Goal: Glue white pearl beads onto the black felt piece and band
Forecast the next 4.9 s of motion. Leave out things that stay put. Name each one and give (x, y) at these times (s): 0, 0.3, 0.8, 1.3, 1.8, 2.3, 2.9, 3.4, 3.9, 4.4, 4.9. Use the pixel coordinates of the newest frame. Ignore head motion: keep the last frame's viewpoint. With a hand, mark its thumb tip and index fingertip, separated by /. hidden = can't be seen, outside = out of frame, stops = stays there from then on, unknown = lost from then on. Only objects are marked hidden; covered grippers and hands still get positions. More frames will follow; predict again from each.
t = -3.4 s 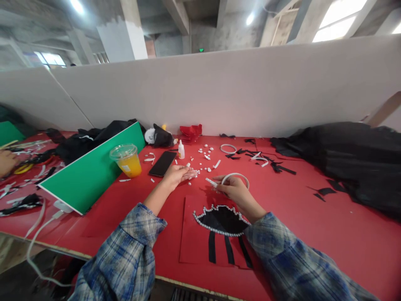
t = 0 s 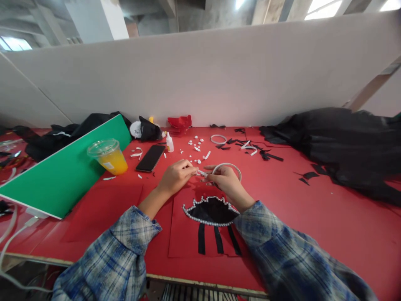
left hand: (196, 172)/(198, 172) (199, 173)/(199, 174) (199, 175)/(196, 177) (200, 177)/(202, 172) (198, 175)/(202, 173) (193, 168)/(197, 165) (181, 171)/(185, 168) (181, 168)/(189, 159) (176, 165)/(184, 163) (179, 160)/(178, 163) (178, 161)/(178, 160)
right hand: (206, 177)/(204, 169) (204, 177)/(203, 170) (202, 181)/(204, 185) (204, 176)/(201, 165) (202, 177)/(200, 170) (205, 176)/(202, 169) (208, 175)/(206, 170) stops

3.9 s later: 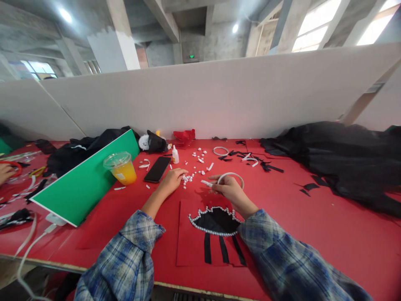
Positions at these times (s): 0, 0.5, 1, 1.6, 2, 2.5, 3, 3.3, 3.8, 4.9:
white pearl bead: hidden (182, 170) (182, 170) (181, 170) (183, 172) (194, 176) (204, 185) (206, 187) (206, 187) hidden
left hand: (182, 176)/(189, 173) (184, 170)/(184, 173) (184, 172)/(183, 171) (185, 172)/(182, 168) (187, 173)/(184, 170) (195, 176)/(197, 177) (203, 183)/(207, 183) (204, 185)/(209, 184) (205, 186)/(208, 186) (208, 187)/(211, 179)

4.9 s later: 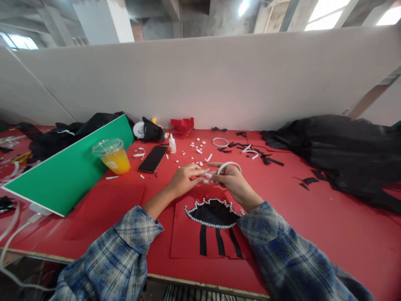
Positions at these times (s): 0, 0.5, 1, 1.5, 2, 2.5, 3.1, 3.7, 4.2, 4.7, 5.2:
left hand: (206, 179)/(210, 171) (206, 175)/(204, 180) (205, 177)/(204, 180) (203, 172)/(205, 175) (200, 175)/(198, 179) (191, 171)/(189, 177) (174, 163)/(180, 160) (174, 164)/(182, 165) (177, 168)/(181, 169) (177, 163)/(182, 161) (176, 167)/(183, 166)
right hand: (209, 176)/(206, 165) (207, 178)/(205, 169) (207, 180)/(208, 177) (211, 165)/(206, 174) (210, 174)/(207, 168) (210, 177)/(207, 173) (215, 174)/(212, 170) stops

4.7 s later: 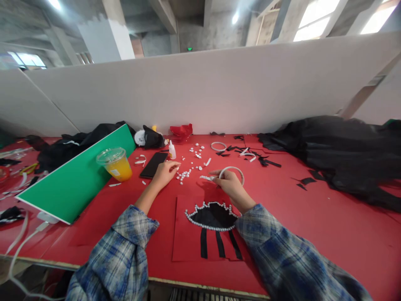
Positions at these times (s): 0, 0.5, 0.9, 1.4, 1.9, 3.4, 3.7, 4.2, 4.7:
white ring-shaped band with loose end: (232, 176) (231, 176) (229, 176) (226, 175) (226, 176) (223, 174) (224, 175) (222, 174) (221, 175)
left hand: (177, 168)/(181, 166) (176, 172)/(183, 171) (180, 170)/(187, 169) (199, 177)/(202, 169) (201, 180)/(203, 171) (200, 174)/(200, 180) (193, 169)/(194, 175) (179, 172)/(183, 164) (182, 172)/(186, 172)
right hand: (213, 179)/(210, 174) (212, 178)/(209, 175) (211, 180)/(208, 176) (207, 179)/(204, 174) (207, 179)/(204, 174) (204, 172)/(204, 183) (205, 178)/(207, 185) (205, 184)/(202, 179) (205, 184)/(202, 178)

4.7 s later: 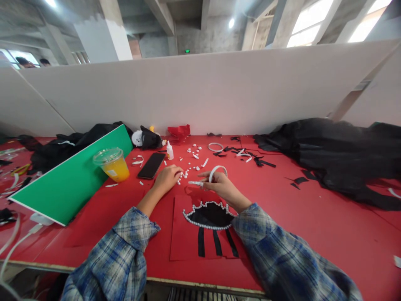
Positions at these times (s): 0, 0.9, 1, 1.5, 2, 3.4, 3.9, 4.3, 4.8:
white pearl bead: hidden (176, 169) (177, 169) hidden hidden (179, 166) (186, 168) (197, 177) hidden
left hand: (180, 173)/(184, 172) (177, 169)/(176, 170) (177, 169)/(176, 171) (172, 169)/(179, 164) (178, 175)/(183, 176) (181, 164)/(177, 163) (188, 167)/(188, 168) (196, 176)/(199, 175) (197, 179)/(197, 180)

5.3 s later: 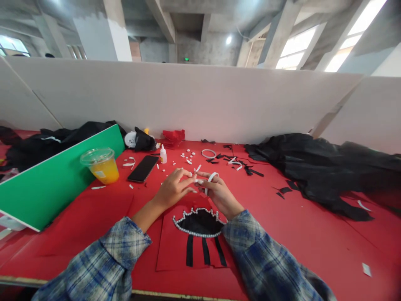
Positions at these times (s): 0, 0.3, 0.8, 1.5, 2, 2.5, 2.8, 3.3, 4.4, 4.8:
white ring-shaped band with loose end: (212, 182) (215, 178) (203, 186) (203, 184) (211, 182) (212, 181) (212, 181) (210, 181) (212, 178) (211, 177)
white pearl bead: hidden hidden hidden hidden (181, 174) (182, 174) (185, 180) (191, 186) (188, 183) (187, 182)
left hand: (194, 187)/(197, 178) (190, 179)/(192, 180) (169, 191)/(168, 195) (175, 181)/(176, 185) (177, 175)/(182, 176) (183, 176)/(186, 173) (185, 179)/(187, 179) (191, 185)/(191, 185) (190, 182)/(188, 187) (190, 181)/(187, 188)
right hand: (200, 181)/(197, 173) (197, 182)/(196, 174) (187, 200)/(184, 196) (188, 194)/(185, 188) (195, 185)/(194, 178) (196, 186)/(194, 178) (195, 186)/(194, 179) (193, 189)/(189, 181) (192, 185)/(192, 184) (194, 186)/(194, 179)

